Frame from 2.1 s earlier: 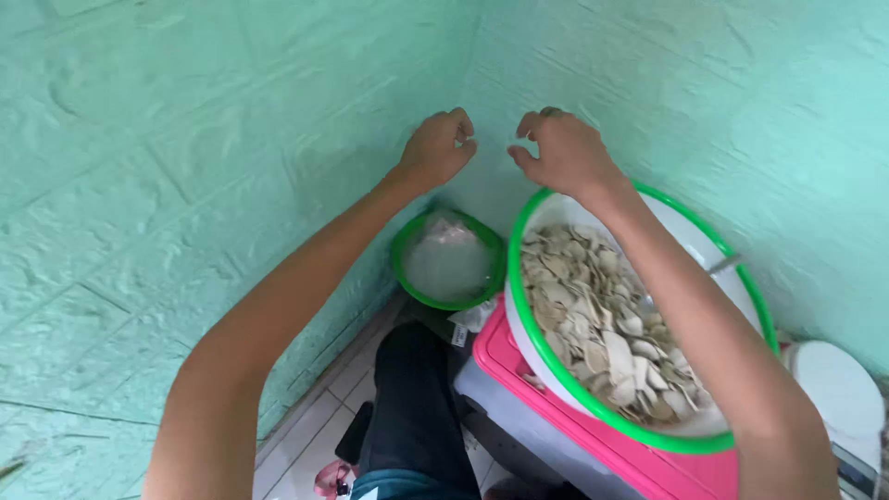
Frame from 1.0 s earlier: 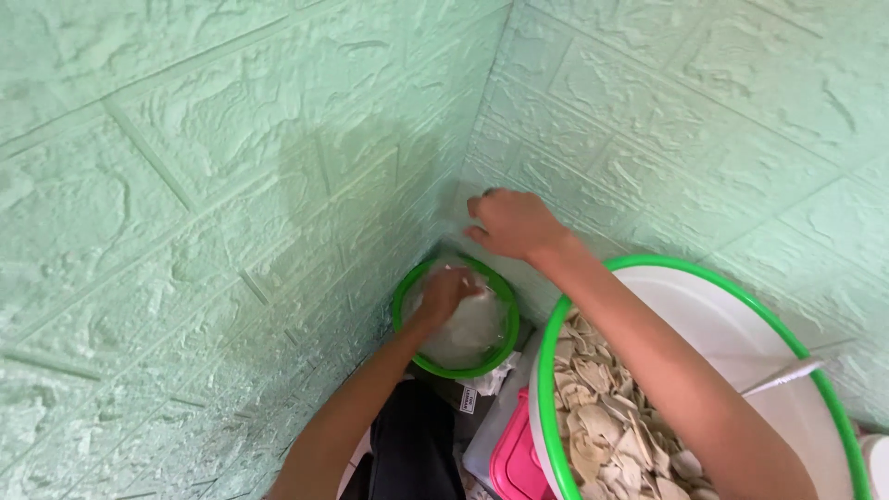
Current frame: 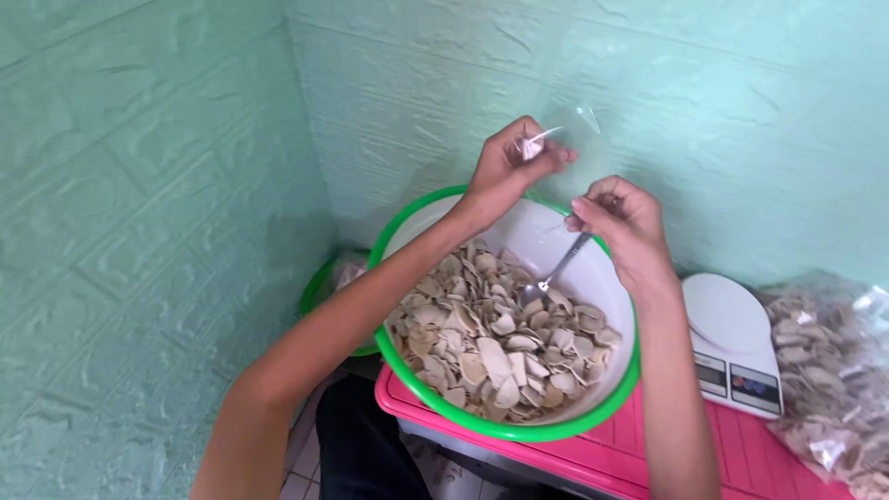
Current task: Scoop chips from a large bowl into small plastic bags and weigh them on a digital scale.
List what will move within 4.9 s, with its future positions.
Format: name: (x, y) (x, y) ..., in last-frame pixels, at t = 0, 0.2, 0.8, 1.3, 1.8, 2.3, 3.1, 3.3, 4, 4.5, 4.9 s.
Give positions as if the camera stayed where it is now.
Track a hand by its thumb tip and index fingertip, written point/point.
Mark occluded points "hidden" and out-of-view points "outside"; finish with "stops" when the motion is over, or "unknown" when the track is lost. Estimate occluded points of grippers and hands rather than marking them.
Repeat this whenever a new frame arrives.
small clear plastic bag: (567, 150) (548, 151) (535, 154) (534, 154) (535, 161) (541, 157) (552, 197) (552, 197) (527, 222) (523, 203) (520, 199)
metal spoon: (558, 267) (558, 267) (558, 267) (558, 267) (558, 267) (558, 267) (558, 267) (558, 267) (558, 267) (548, 259) (558, 231)
left hand: (573, 158)/(547, 156) (519, 149)/(517, 163) (502, 164)/(494, 168) (507, 175)/(499, 172) (502, 173)/(489, 166) (503, 175)/(490, 165) (530, 225)/(530, 178) (535, 236)/(531, 136) (508, 238)/(531, 182) (506, 229)/(520, 177) (506, 227)/(516, 171)
right hand: (577, 204)/(587, 202) (570, 186)/(587, 193) (571, 170)/(573, 180) (565, 177)/(555, 174) (562, 176)/(569, 184) (558, 183)/(555, 169) (576, 241)/(514, 174) (586, 239)/(525, 167) (536, 241)/(518, 206) (570, 235)/(571, 218) (582, 210)/(589, 206)

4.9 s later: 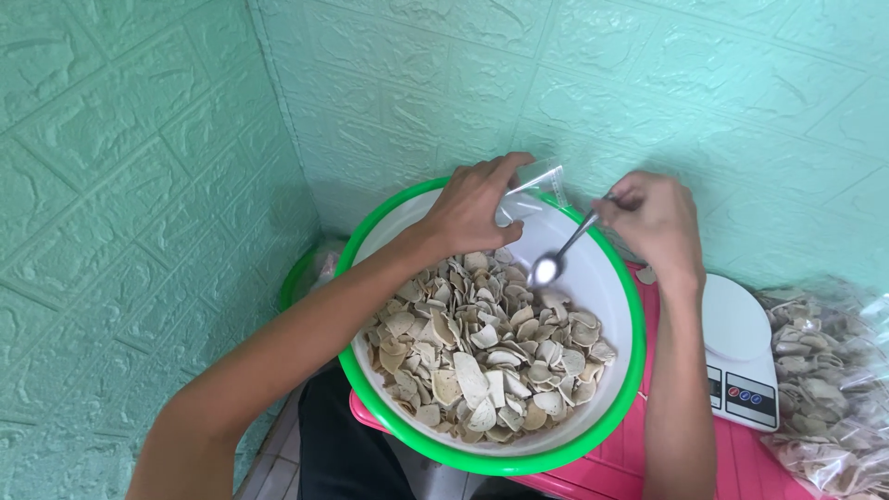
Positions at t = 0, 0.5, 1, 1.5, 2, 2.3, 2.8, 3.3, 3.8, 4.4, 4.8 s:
small clear plastic bag: (532, 193) (529, 187) (528, 193) (532, 195) (533, 195) (532, 195) (517, 189) (517, 202) (516, 196) (491, 202) (495, 196)
metal spoon: (572, 239) (542, 246) (538, 258) (538, 261) (538, 267) (539, 263) (548, 250) (640, 189) (646, 150) (560, 248) (544, 258)
left hand: (514, 223)/(529, 162) (516, 218)/(527, 153) (508, 227)/(523, 168) (515, 232)/(525, 175) (515, 232)/(522, 177) (513, 234)/(522, 180) (520, 228)/(520, 183) (525, 233)/(527, 195) (525, 210)/(537, 185) (497, 174)/(512, 183) (500, 145)/(514, 172)
right hand: (599, 210)/(606, 206) (558, 215)/(553, 239) (553, 226)/(539, 245) (552, 228)/(539, 245) (548, 240)/(534, 252) (553, 227)/(542, 244) (581, 204)/(565, 217) (697, 174)/(677, 173) (699, 144)/(669, 138) (567, 222)/(553, 234) (550, 225)/(542, 252)

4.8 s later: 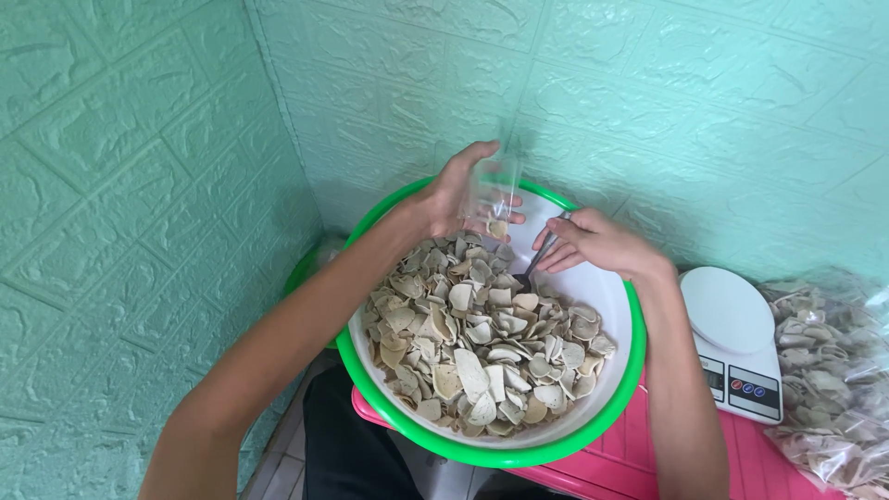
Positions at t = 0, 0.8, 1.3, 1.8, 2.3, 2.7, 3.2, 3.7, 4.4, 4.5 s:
small clear plastic bag: (493, 192) (486, 202) (495, 216) (489, 214) (507, 212) (506, 218) (538, 196) (536, 194) (512, 154) (510, 146)
metal spoon: (540, 251) (536, 252) (597, 192) (605, 142) (582, 183) (566, 212) (589, 197) (587, 195) (613, 214) (582, 231)
left hand: (497, 141)/(512, 168) (510, 205)/(499, 172) (503, 232)/(515, 209) (505, 230)/(514, 199) (505, 226)/(524, 191) (504, 240)/(534, 200) (512, 246)/(541, 197) (513, 240)/(547, 198) (510, 198)/(519, 162) (509, 192)/(513, 157)
right hand: (549, 219)/(541, 247) (559, 209)/(546, 226) (664, 169)/(637, 170) (678, 137)/(631, 135) (589, 174)/(571, 181) (542, 228)/(539, 220) (550, 195)/(551, 187) (552, 198)/(542, 194) (616, 178)/(591, 191) (589, 214)/(578, 214)

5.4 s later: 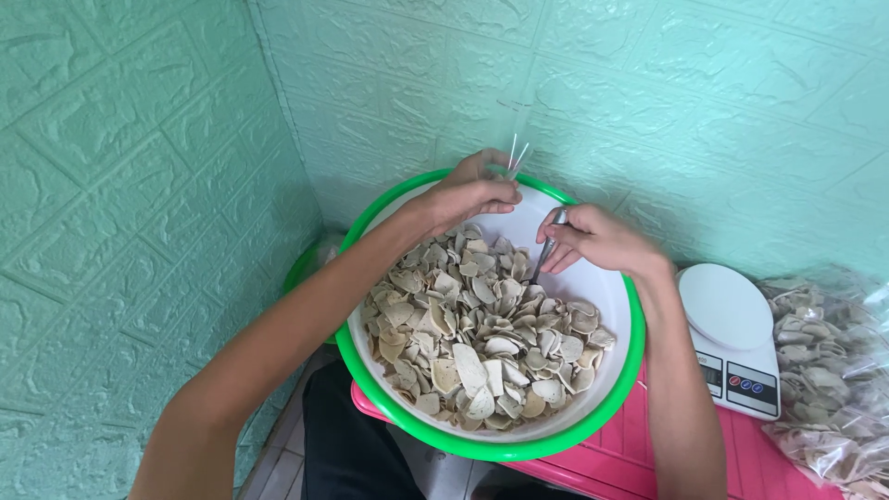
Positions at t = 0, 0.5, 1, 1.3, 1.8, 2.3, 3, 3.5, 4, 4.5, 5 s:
small clear plastic bag: (508, 144) (515, 151) (512, 173) (517, 194) (531, 213) (521, 148) (514, 148) (515, 150) (518, 156) (521, 172) (528, 215)
metal spoon: (543, 256) (537, 259) (542, 252) (567, 231) (612, 174) (640, 147) (542, 243) (544, 247) (542, 254) (541, 254) (607, 204)
left hand: (520, 197)/(516, 165) (518, 211)/(515, 177) (517, 226)/(517, 203) (510, 245)/(516, 215) (515, 255)/(530, 238) (513, 206)/(532, 169) (514, 202)/(527, 163) (516, 204)/(529, 165) (517, 208)/(529, 173) (516, 226)/(526, 190) (511, 260)/(526, 233)
right hand: (553, 229)/(546, 242) (540, 241)/(537, 253) (552, 220)/(544, 227) (591, 192)/(581, 197) (657, 151)/(642, 155) (692, 136)/(681, 130) (556, 216)/(547, 230) (558, 217)/(550, 229) (551, 225)/(547, 238) (560, 215)/(552, 224) (658, 176)/(643, 172)

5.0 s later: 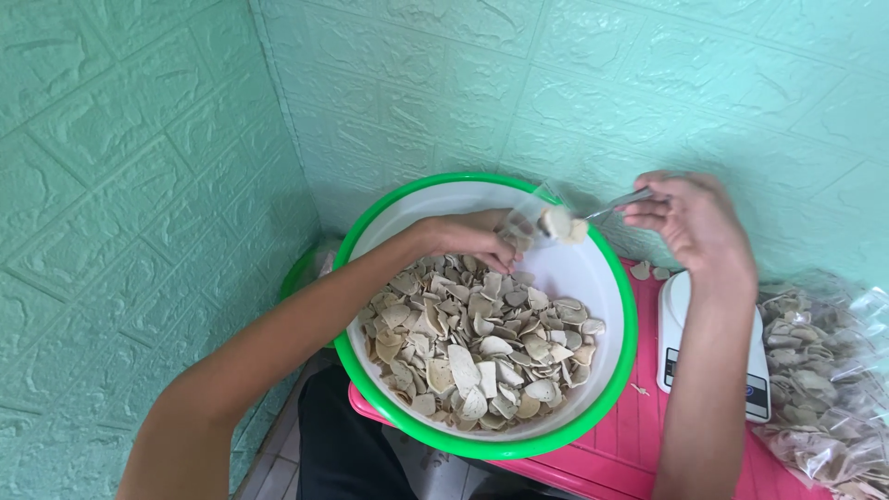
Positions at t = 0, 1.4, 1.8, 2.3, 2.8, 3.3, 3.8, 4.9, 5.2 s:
small clear plastic bag: (528, 219) (508, 164) (506, 162) (509, 164) (516, 176) (532, 207) (533, 179) (503, 165) (507, 165)
metal spoon: (604, 210) (537, 252) (537, 261) (537, 260) (542, 247) (615, 201) (654, 131) (538, 234) (542, 246)
left hand: (511, 263)/(525, 238) (502, 209)/(517, 178) (502, 207)/(512, 174) (504, 207)/(513, 179) (506, 217)/(510, 192) (509, 243)/(527, 229) (515, 222)/(532, 190) (513, 211)/(509, 174) (512, 205)/(508, 174)
right hand: (654, 183)/(639, 179) (548, 223)/(538, 239) (546, 228)/(541, 243) (551, 223)/(546, 234) (576, 203)/(566, 212) (676, 177)/(661, 169) (716, 136)/(707, 134) (556, 213)/(544, 224) (556, 217)/(544, 238)

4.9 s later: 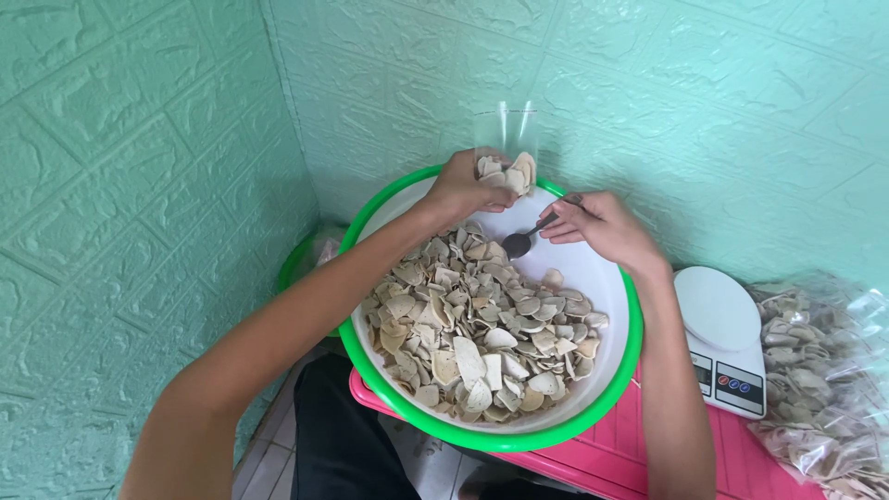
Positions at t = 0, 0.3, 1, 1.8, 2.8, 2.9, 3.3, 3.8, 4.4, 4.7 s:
small clear plastic bag: (507, 154) (511, 153) (510, 158) (520, 187) (539, 190) (534, 180) (518, 158) (516, 145) (512, 147) (514, 153)
metal spoon: (540, 225) (544, 238) (546, 250) (546, 252) (633, 139) (658, 134) (605, 180) (530, 242) (535, 250) (541, 252)
left hand: (516, 201)/(513, 164) (515, 195)/(511, 163) (512, 200)/(507, 168) (512, 229)/(512, 195) (523, 239)/(535, 205) (520, 229)/(529, 197) (525, 189)/(520, 168) (529, 181)/(516, 160) (524, 184)/(512, 163) (524, 188)/(514, 167)
right hand: (559, 203)/(547, 215) (559, 208)/(547, 229) (551, 216)/(545, 245) (560, 209)/(551, 228) (695, 131)/(664, 130) (726, 130)/(692, 128) (651, 158)/(619, 167) (546, 221)/(530, 235) (544, 218)/(534, 242) (545, 220)/(538, 243)

